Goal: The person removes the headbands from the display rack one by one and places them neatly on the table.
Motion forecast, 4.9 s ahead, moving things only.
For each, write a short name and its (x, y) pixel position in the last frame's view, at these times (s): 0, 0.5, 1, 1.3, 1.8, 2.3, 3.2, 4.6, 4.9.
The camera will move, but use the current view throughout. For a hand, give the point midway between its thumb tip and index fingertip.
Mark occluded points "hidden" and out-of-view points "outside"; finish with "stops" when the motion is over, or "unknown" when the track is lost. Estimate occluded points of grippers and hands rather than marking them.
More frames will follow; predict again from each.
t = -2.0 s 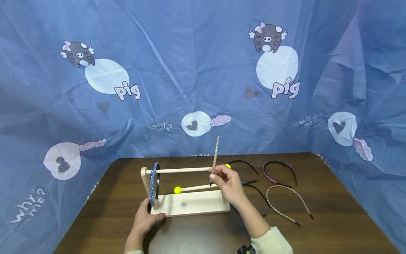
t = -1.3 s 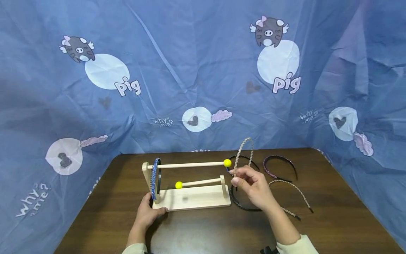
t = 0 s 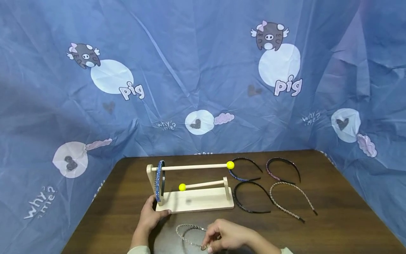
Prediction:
wide blue sparkly headband: (159, 181) (159, 181) (159, 181) (159, 181) (159, 181) (159, 181) (159, 180) (177, 165) (183, 160)
right hand: (205, 243) (202, 246) (203, 244) (200, 235) (186, 205) (173, 194) (163, 197) (180, 181) (184, 178)

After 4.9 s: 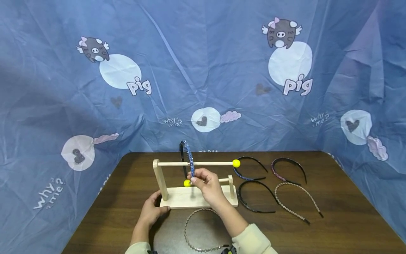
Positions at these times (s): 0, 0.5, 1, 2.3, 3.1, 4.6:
wide blue sparkly headband: (188, 157) (197, 151) (205, 147) (240, 141) (264, 153) (247, 202)
right hand: (190, 175) (197, 172) (205, 170) (232, 165) (254, 173) (253, 223)

